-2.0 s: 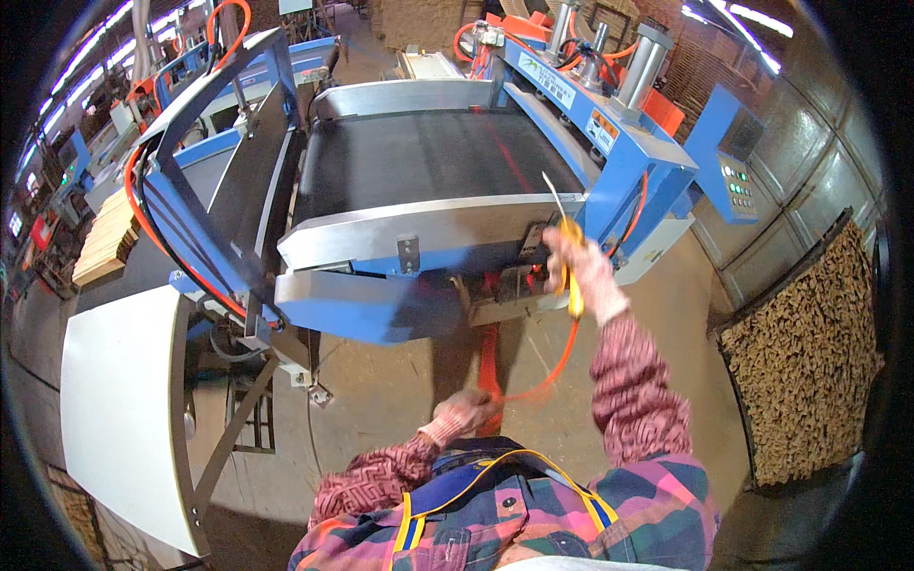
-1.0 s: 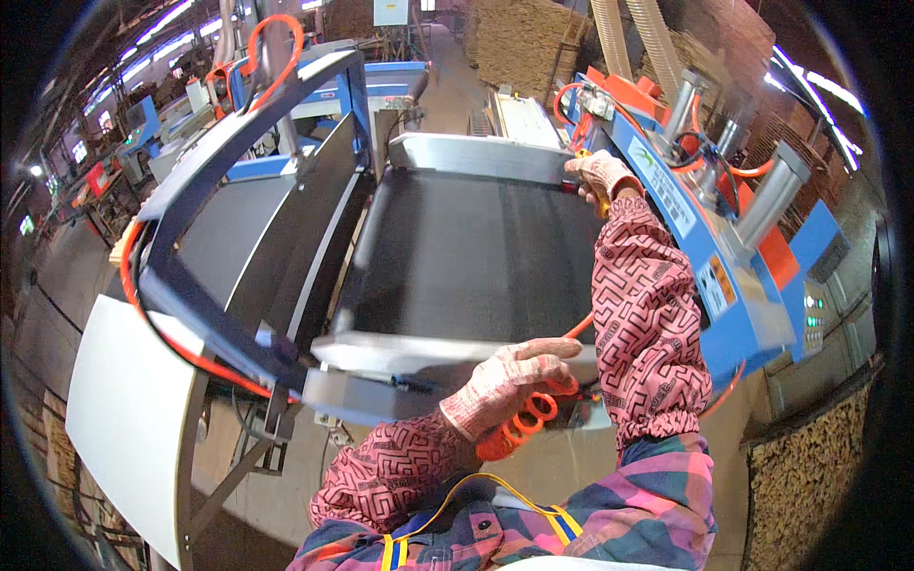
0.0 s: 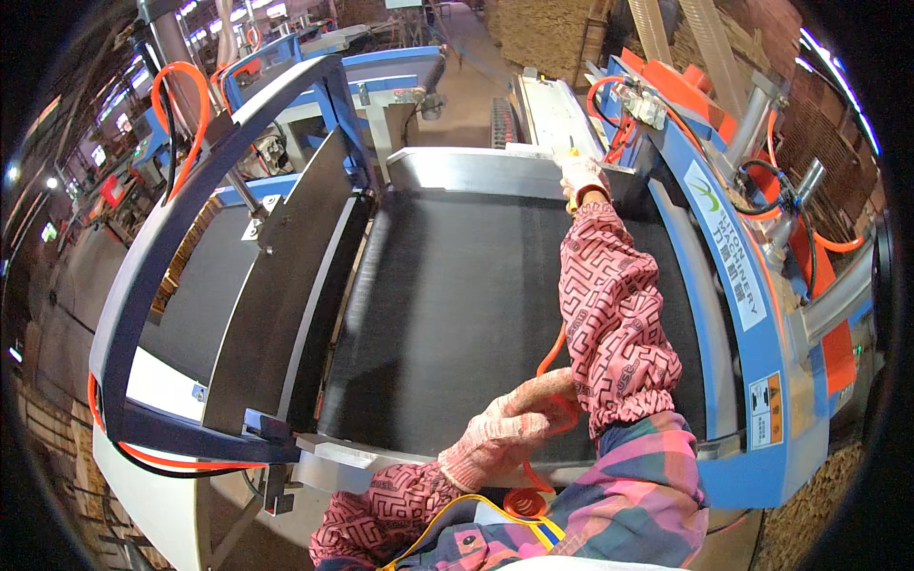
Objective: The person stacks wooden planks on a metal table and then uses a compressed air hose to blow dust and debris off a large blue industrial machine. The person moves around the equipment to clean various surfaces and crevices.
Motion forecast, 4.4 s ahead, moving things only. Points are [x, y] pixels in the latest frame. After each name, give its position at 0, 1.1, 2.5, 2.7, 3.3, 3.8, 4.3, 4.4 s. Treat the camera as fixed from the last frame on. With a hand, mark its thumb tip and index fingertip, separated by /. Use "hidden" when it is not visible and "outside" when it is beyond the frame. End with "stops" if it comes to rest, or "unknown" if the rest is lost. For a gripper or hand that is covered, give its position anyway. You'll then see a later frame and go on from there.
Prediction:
yellow air blow gun: [574, 168] [762, 557] [654, 505] [663, 499] [636, 505] [633, 491] [643, 510] [641, 510]
orange coiled air hose: [543, 454] outside [575, 560] [589, 565] [583, 562] [569, 555] [560, 565] [555, 568]
left hand: [540, 422]/[569, 384] outside outside outside/[579, 570] outside/[568, 566] outside outside outside
right hand: [552, 156]/[558, 175] [759, 556]/[759, 543] [677, 488]/[660, 490] [681, 480]/[664, 488] [639, 498]/[628, 501] [638, 476]/[633, 479] [648, 498]/[644, 503] [646, 496]/[640, 501]

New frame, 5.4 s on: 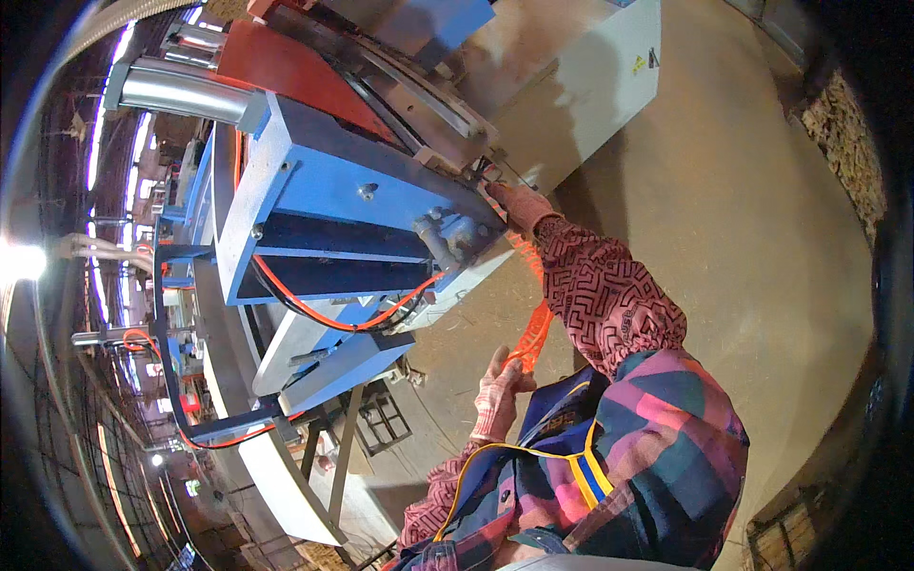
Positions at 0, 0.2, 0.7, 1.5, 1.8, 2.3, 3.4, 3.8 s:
orange coiled air hose: [531, 343] [539, 334] [528, 346] [528, 324] [526, 296] [516, 299] [522, 293] [499, 307]
left hand: [516, 363]/[507, 351] [526, 350]/[510, 340] [521, 375]/[516, 361] [526, 360]/[530, 343] [514, 331]/[515, 312] [508, 325]/[515, 313] [521, 321]/[530, 316] [534, 330]/[535, 318]
right hand: [491, 196]/[499, 199] [484, 186]/[489, 182] [478, 190]/[495, 189] [463, 187]/[480, 188] [474, 180]/[485, 176] [477, 174]/[487, 170] [485, 177]/[496, 172] [465, 169]/[476, 170]

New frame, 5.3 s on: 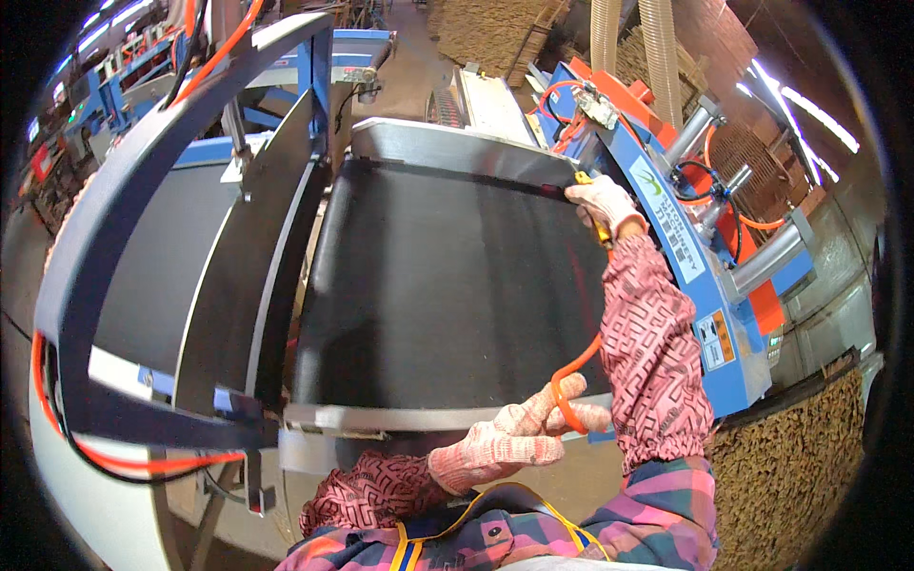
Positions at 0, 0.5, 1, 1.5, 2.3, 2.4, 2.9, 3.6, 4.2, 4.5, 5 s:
yellow air blow gun: [588, 194] [553, 152] [520, 138] [526, 136] [771, 403] [770, 412] [777, 450] [690, 433] [696, 370] [710, 357] [727, 331]
orange coiled air hose: [566, 403] [521, 400] [521, 409] [516, 403] [645, 505] [661, 518] [664, 557] [620, 531] [678, 465] [681, 464] [680, 454]
left hand: [557, 451]/[587, 385] [487, 326]/[510, 300] [495, 342]/[521, 305] [508, 342]/[514, 305] [669, 543]/[680, 527] [685, 547]/[691, 532] outside/[688, 556] [675, 541]/[668, 523] [701, 480]/[694, 475] [701, 466]/[694, 460] [722, 458]/[701, 442]
right hand: [574, 192]/[584, 202] [539, 151]/[549, 161] [504, 143]/[515, 150] [514, 138]/[529, 142] [762, 410]/[764, 390] [760, 421]/[761, 403] [774, 447]/[769, 445] [689, 425]/[685, 434] [692, 371]/[691, 372] [710, 362]/[701, 359] [724, 332]/[722, 339]

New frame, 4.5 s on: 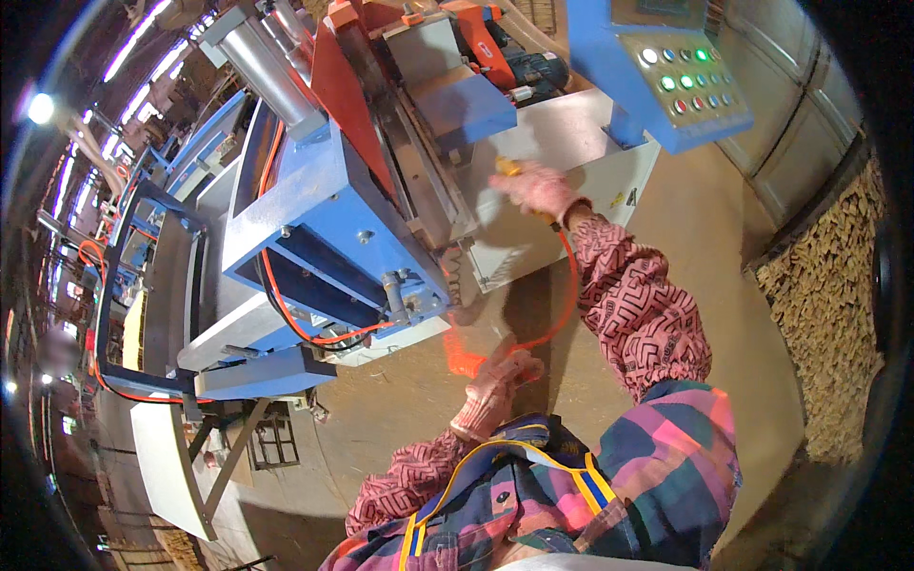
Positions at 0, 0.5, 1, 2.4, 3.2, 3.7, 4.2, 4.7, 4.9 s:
yellow air blow gun: [511, 171] [536, 116] [417, 56] [554, 75] [500, 41] [544, 59] [557, 176] [532, 220] [573, 195]
orange coiled air hose: [468, 360] [463, 341] [439, 311] [510, 189] [551, 111] [502, 170] [521, 254] [485, 384] [513, 384]
left hand: [523, 364]/[524, 351] [496, 354]/[493, 319] [485, 279]/[485, 236] [567, 121]/[560, 119] [556, 96]/[549, 90] [551, 112]/[543, 102] [546, 267]/[543, 262] [562, 362]/[560, 347] [571, 385]/[562, 368]
right hand: [495, 180]/[510, 180] [523, 121]/[545, 131] [410, 68]/[432, 63] [562, 93]/[558, 87] [501, 45]/[508, 46] [541, 66]/[546, 69] [553, 185]/[558, 180] [536, 252]/[533, 230] [557, 195]/[566, 190]

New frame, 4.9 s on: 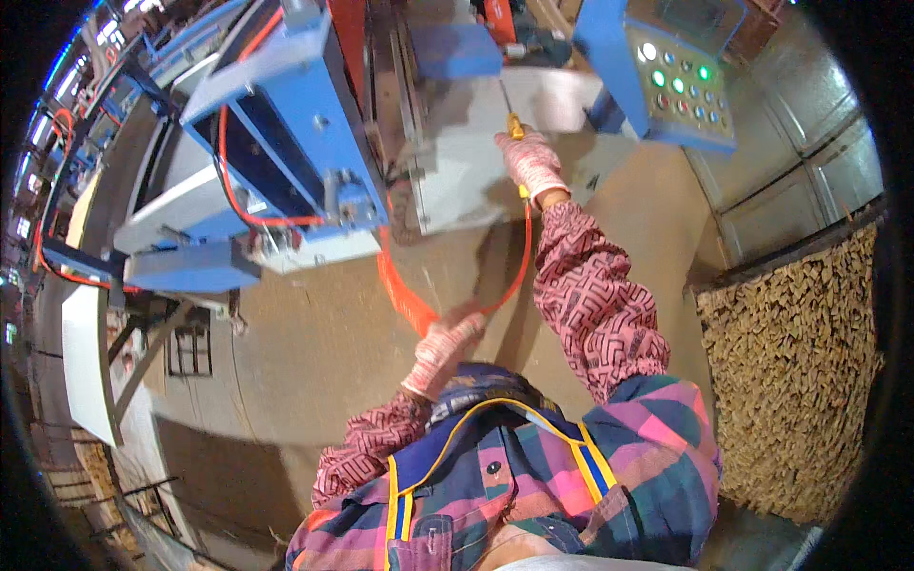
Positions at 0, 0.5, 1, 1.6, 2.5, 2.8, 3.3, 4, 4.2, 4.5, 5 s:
yellow air blow gun: [517, 140] [586, 333] [495, 376] [293, 398] [217, 401] [226, 431] [218, 444] [247, 475] [270, 473] [274, 501] [301, 527]
orange coiled air hose: [417, 314] [466, 378] [370, 402] [277, 469] [182, 417] [177, 416] [172, 402] [176, 424] [193, 427] [201, 423] [229, 435]
left hand: [478, 324]/[473, 309] [517, 423]/[503, 400] [393, 467]/[371, 444] [274, 502]/[271, 491] [179, 474]/[182, 466] [185, 473]/[190, 470] [172, 481]/[172, 470] [185, 509]/[186, 499] [195, 514]/[196, 500] [206, 509]/[208, 495] [233, 522]/[239, 513]
right hand: [500, 134]/[512, 135] [587, 304]/[588, 309] [480, 355]/[483, 361] [275, 394]/[284, 396] [206, 390]/[212, 395] [216, 423]/[222, 427] [217, 451]/[222, 447] [244, 478]/[247, 481] [265, 477]/[271, 479] [263, 502]/[275, 505] [296, 528]/[305, 530]

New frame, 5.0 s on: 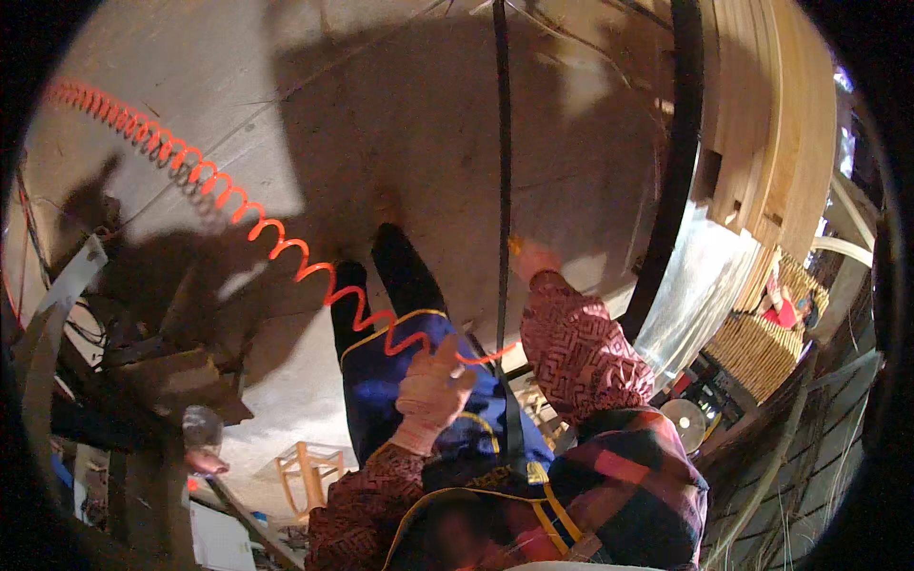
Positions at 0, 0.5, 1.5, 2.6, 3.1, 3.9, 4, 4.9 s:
yellow air blow gun: [516, 248] [548, 101] [250, 245] hidden hidden hidden hidden hidden
orange coiled air hose: [257, 220] [310, 175] [24, 279] hidden hidden hidden hidden hidden
left hand: [467, 373]/[454, 335] [472, 258]/[448, 211] [267, 474]/[220, 421] unknown
right hand: [513, 256]/[524, 247] [538, 120]/[546, 115] [267, 270]/[291, 236] unknown

